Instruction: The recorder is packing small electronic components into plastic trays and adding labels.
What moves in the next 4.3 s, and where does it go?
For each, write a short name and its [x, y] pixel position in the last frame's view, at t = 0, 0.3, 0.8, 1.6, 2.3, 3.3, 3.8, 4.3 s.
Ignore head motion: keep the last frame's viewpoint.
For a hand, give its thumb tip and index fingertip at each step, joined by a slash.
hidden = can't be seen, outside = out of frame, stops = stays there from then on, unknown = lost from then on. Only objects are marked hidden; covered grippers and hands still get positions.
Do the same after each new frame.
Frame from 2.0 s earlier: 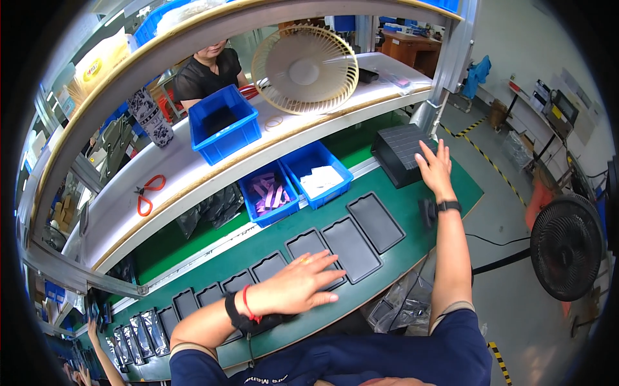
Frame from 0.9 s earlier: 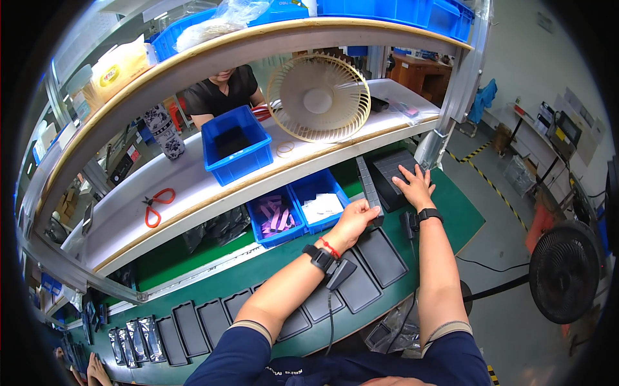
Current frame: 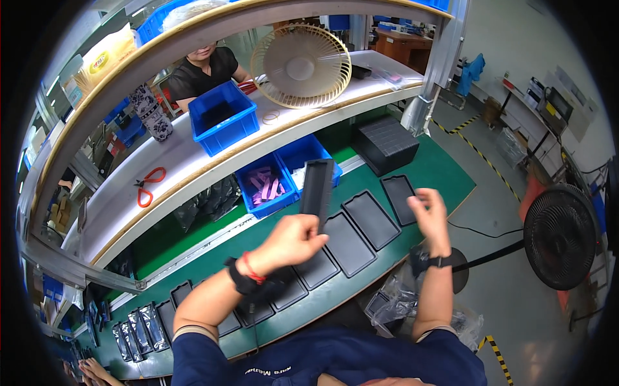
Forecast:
black plastic tray: [316, 190] [425, 182] [426, 191] stops
bunch of pink adhesive strips: hidden hidden hidden hidden hidden [280, 177] [250, 240] [232, 275]
left hand: [328, 241]/[309, 242] [371, 292]/[382, 258] [274, 332]/[257, 292] [269, 324]/[247, 305] [270, 326]/[255, 312] [260, 325]/[241, 311] [245, 263]/[253, 248] [227, 285]/[234, 270]
right hand: [410, 204]/[419, 194] [435, 190]/[443, 181] [432, 197]/[440, 183] [283, 192]/[273, 172] [273, 189]/[259, 173] [270, 174]/[267, 167] [249, 242]/[243, 225] [235, 268]/[228, 245]

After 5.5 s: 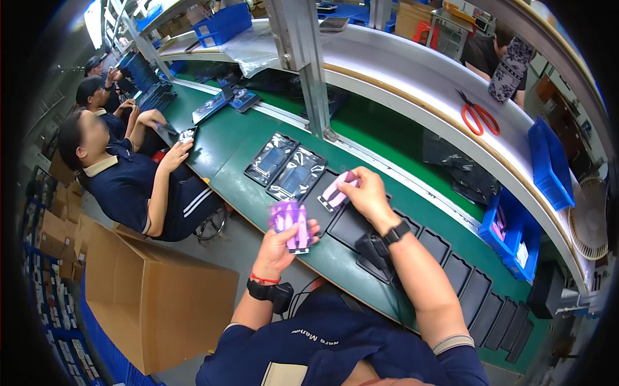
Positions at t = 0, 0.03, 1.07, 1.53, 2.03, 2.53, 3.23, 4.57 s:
bunch of pink adhesive strips: [289, 224] [284, 223] [310, 218] [367, 229] [411, 250] [441, 267] [470, 282] [486, 294]
pink adhesive strip pair: hidden hidden [361, 210] [321, 178] stops
pink adhesive strip pair: hidden hidden hidden [387, 248] [340, 216] stops
pink adhesive strip pair: hidden hidden hidden hidden [417, 266] [368, 238] stops
pink adhesive strip pair: hidden hidden hidden hidden hidden hidden [474, 313] [448, 281]
left hand: [299, 224]/[308, 214] [296, 225]/[303, 214] [318, 217]/[321, 206] [377, 237]/[378, 220] [418, 261]/[422, 247] [442, 281]/[448, 269] [469, 296]/[473, 288] [486, 301]/[487, 298]
right hand: [340, 187]/[348, 182] [337, 188]/[346, 180] [370, 204]/[377, 201] [394, 232]/[404, 230] [427, 258]/[436, 259] [452, 279]/[456, 282] [488, 309]/[492, 311] [509, 318]/[509, 318]

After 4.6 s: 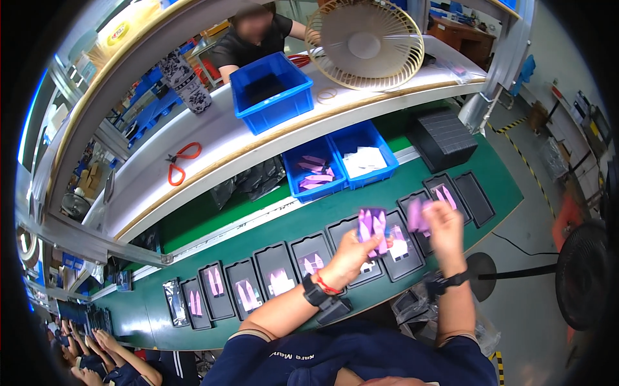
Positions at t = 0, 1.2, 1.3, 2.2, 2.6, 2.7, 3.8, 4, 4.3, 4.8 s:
pink adhesive strip pair: [419, 215] [382, 230] stops
stack of white labels: hidden hidden hidden [368, 156] [335, 197] [307, 237] [202, 313] [196, 319] [186, 336] [190, 320]
white label: hidden hidden hidden hidden hidden hidden hidden [206, 310] [177, 304] [172, 311]
left hand: [378, 234]/[379, 229] [324, 312]/[318, 273] [322, 311]/[315, 273] [291, 300]/[284, 281] [317, 281]/[306, 245] [319, 267]/[312, 232] [207, 312]/[204, 302] [201, 319]/[197, 311] [189, 334]/[184, 330] [192, 320]/[188, 313]
right hand: [429, 211]/[429, 211] [414, 182]/[426, 169] [401, 174]/[413, 163] [371, 170]/[380, 156] [332, 217]/[337, 195] [307, 250]/[310, 229] [210, 301]/[206, 294] [207, 303]/[206, 297] [178, 297]/[179, 294] [193, 308]/[189, 304]

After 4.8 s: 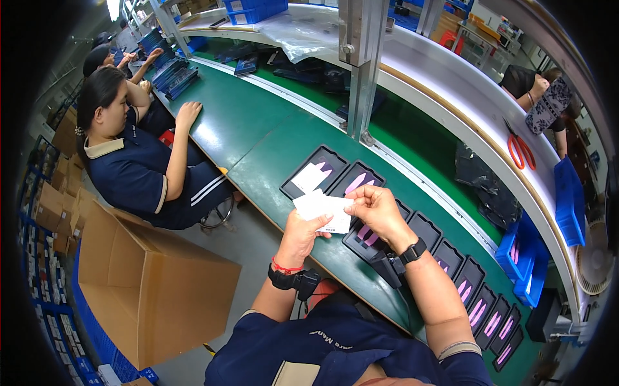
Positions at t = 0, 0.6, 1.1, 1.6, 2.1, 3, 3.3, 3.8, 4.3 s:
stack of white labels: [321, 210] [332, 214] [319, 214] [379, 236] [383, 236] [433, 265] [445, 276] [463, 284] [478, 300]
white label: hidden hidden hidden [400, 250] [414, 257] [409, 255] stops
left hand: [329, 215]/[325, 202] [342, 221]/[340, 205] [332, 220]/[334, 210] [389, 241]/[395, 234] [390, 242]/[392, 229] [439, 268]/[443, 263] [451, 286]/[454, 275] [469, 289]/[471, 283] [483, 303]/[484, 300]
right hand: [345, 209]/[343, 199] [358, 216]/[355, 202] [383, 225]/[390, 220] [403, 241]/[403, 243] [411, 248]/[420, 256] [457, 284]/[455, 288] [460, 285]/[467, 286] [486, 308]/[488, 304] [495, 315]/[493, 316]

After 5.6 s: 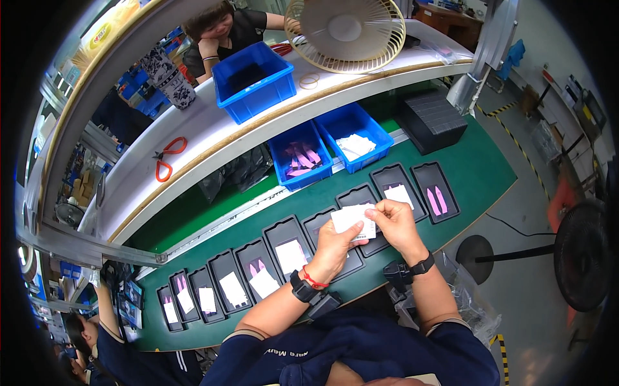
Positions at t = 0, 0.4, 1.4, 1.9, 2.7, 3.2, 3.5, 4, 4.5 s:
stack of white labels: [353, 222] [360, 215] [351, 147] hidden hidden hidden hidden hidden hidden
white label: hidden [393, 206] [436, 204] [413, 212] stops
silver anti-static bag: hidden hidden hidden hidden [149, 291] [156, 308] [157, 302] [148, 311] hidden
silver anti-static bag: hidden hidden hidden hidden hidden [188, 200] [163, 294] [158, 300] [158, 300]
left hand: [361, 223]/[360, 212] [358, 210]/[366, 207] [342, 168]/[336, 147] [227, 192]/[224, 179] [160, 308]/[156, 292] [177, 318]/[166, 310] [178, 311]/[167, 305] [172, 308]/[159, 299] [219, 195]/[220, 182]
right hand: [366, 213]/[371, 219] [399, 197]/[393, 200] [444, 191]/[451, 188] [428, 195]/[437, 184] [230, 177]/[210, 169] [207, 199]/[196, 195] [183, 298]/[174, 288] [198, 231]/[183, 222] [235, 145]/[229, 132]

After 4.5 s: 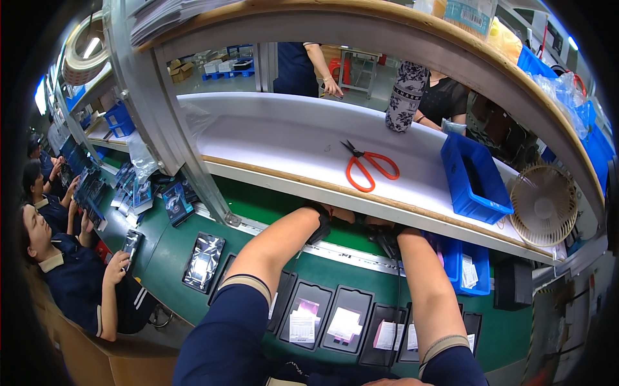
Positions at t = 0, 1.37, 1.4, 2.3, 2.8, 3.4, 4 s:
silver anti-static bag: hidden hidden hidden [389, 227] [385, 231] [384, 324] [388, 331]
left hand: [340, 218]/[346, 206] [299, 254]/[308, 236] [309, 245]/[318, 230] [353, 190]/[353, 179] [352, 187]/[353, 173] [354, 192]/[356, 180] [297, 332]/[297, 322]
right hand: [380, 188]/[382, 172] [363, 230]/[361, 206] [362, 231]/[361, 206] [381, 255]/[375, 239] [382, 244]/[381, 235] [358, 364]/[381, 333] [384, 229]/[379, 199]

